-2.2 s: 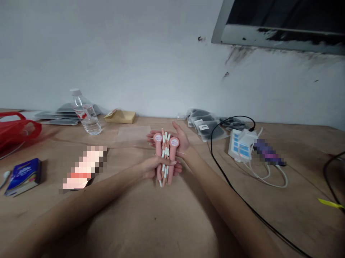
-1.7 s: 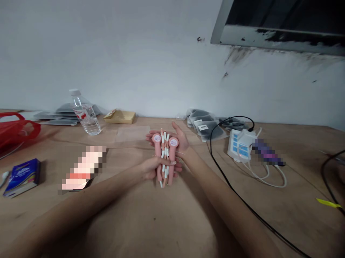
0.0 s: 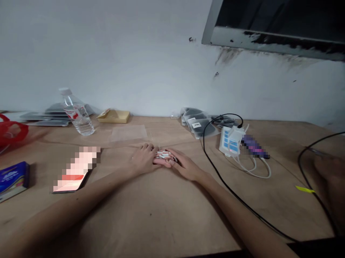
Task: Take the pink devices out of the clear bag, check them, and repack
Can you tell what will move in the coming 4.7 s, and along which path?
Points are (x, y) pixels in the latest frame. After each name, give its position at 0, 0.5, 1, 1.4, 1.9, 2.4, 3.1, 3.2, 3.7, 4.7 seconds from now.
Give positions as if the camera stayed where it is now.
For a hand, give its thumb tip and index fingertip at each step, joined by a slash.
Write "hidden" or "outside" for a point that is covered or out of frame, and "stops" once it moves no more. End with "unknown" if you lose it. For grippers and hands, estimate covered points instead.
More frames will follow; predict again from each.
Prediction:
pink-handled beaded jump rope bundle: (160, 157) (161, 158) (162, 159) (163, 160) (163, 160) (163, 161) (164, 161) (163, 161) (165, 162) (171, 155)
clear plastic bag: (129, 133) (129, 133) (129, 133) (129, 133) (129, 133) (129, 133) (131, 141) (131, 141) (132, 145) (141, 152)
left hand: (164, 165)/(159, 151) (160, 161)/(157, 150) (158, 164)/(160, 151) (161, 167)/(161, 153) (161, 166)/(161, 153) (146, 144)/(144, 136) (142, 144)/(140, 133) (143, 145)/(140, 135) (147, 155)/(143, 136) (153, 164)/(153, 141)
right hand: (169, 161)/(164, 149) (168, 166)/(166, 149) (170, 164)/(167, 150) (171, 163)/(169, 149) (170, 164)/(168, 148) (171, 168)/(166, 154) (166, 170)/(163, 153) (167, 171)/(163, 155) (170, 171)/(166, 156) (172, 163)/(170, 150)

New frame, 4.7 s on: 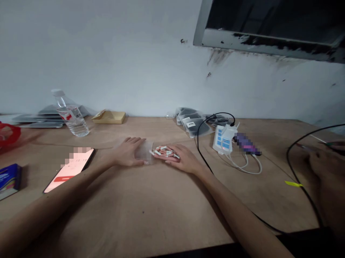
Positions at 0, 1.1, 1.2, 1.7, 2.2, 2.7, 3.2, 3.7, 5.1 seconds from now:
pink-handled beaded jump rope bundle: (165, 153) (159, 160) (159, 161) (153, 156) (152, 158) (150, 159) (150, 160) (151, 160) (152, 156)
clear plastic bag: (135, 151) (141, 156) (141, 156) (137, 153) (139, 156) (141, 156) (142, 157) (143, 158) (145, 155)
left hand: (147, 163)/(148, 140) (154, 170)/(151, 147) (154, 170)/(151, 147) (152, 165)/(148, 143) (156, 168)/(151, 146) (153, 169)/(151, 147) (155, 170)/(155, 150) (157, 172)/(158, 151) (151, 157)/(151, 149)

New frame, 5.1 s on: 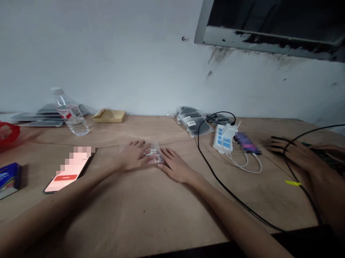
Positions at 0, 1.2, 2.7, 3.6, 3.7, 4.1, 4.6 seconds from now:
pink-handled beaded jump rope bundle: (153, 155) (158, 161) (158, 160) (156, 160) (156, 160) (152, 158) (151, 155)
clear plastic bag: (146, 154) (155, 161) (155, 159) (152, 160) (152, 160) (150, 156) (147, 154)
left hand: (152, 156)/(152, 148) (147, 155)/(147, 144) (145, 155)/(144, 148) (148, 161)/(146, 152) (148, 161)/(148, 153) (142, 151)/(146, 147) (153, 163)/(147, 145)
right hand: (158, 166)/(157, 152) (166, 154)/(166, 146) (166, 158)/(164, 148) (166, 157)/(165, 147) (166, 157)/(168, 144) (167, 155)/(169, 151) (165, 159)/(164, 149)

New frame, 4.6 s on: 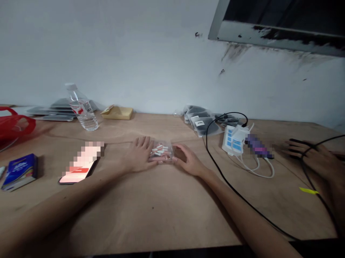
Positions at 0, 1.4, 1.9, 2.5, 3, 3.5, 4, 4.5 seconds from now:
pink-handled beaded jump rope bundle: (158, 153) (161, 156) (165, 152) (165, 155) (172, 153) (177, 149) (163, 154) (162, 153)
clear plastic bag: (154, 152) (158, 156) (153, 151) (153, 152) (148, 148) (142, 139) (134, 130) (134, 130)
left hand: (160, 161)/(154, 143) (164, 168)/(160, 147) (157, 161)/(154, 142) (159, 162)/(158, 144) (153, 158)/(151, 139) (145, 147)/(143, 135) (153, 148)/(157, 143) (164, 163)/(162, 147)
right hand: (172, 158)/(171, 147) (172, 156)/(170, 153) (183, 150)/(180, 150) (173, 162)/(170, 147) (175, 161)/(173, 145) (179, 157)/(179, 145) (163, 155)/(162, 146) (183, 136)/(169, 135)

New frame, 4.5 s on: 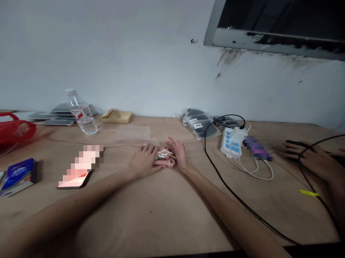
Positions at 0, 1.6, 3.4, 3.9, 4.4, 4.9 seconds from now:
left hand: (163, 166)/(161, 150) (166, 152)/(165, 153) (168, 163)/(169, 161) (166, 164)/(168, 161) (163, 161)/(162, 162) (145, 154)/(151, 150)
right hand: (181, 139)/(168, 138) (156, 137)/(152, 128) (165, 124)/(146, 130) (166, 125)/(146, 133) (167, 123)/(151, 131) (168, 155)/(166, 145)

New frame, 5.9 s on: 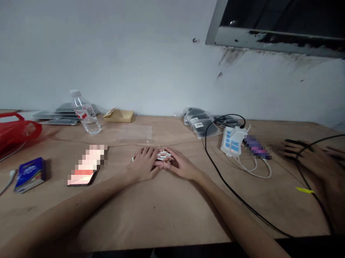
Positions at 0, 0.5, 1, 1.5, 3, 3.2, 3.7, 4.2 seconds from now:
pink-handled beaded jump rope bundle: (158, 158) (158, 157) (158, 157) (159, 157) (163, 159) (160, 160) (166, 160) (171, 154)
clear plastic bag: (135, 133) (135, 133) (135, 133) (135, 133) (136, 138) (136, 140) (136, 146) (139, 152)
left hand: (162, 166)/(160, 152) (158, 163)/(156, 149) (154, 162)/(156, 151) (154, 162)/(153, 149) (146, 141)/(144, 135) (147, 145)/(145, 133) (150, 155)/(146, 138) (154, 162)/(150, 142)

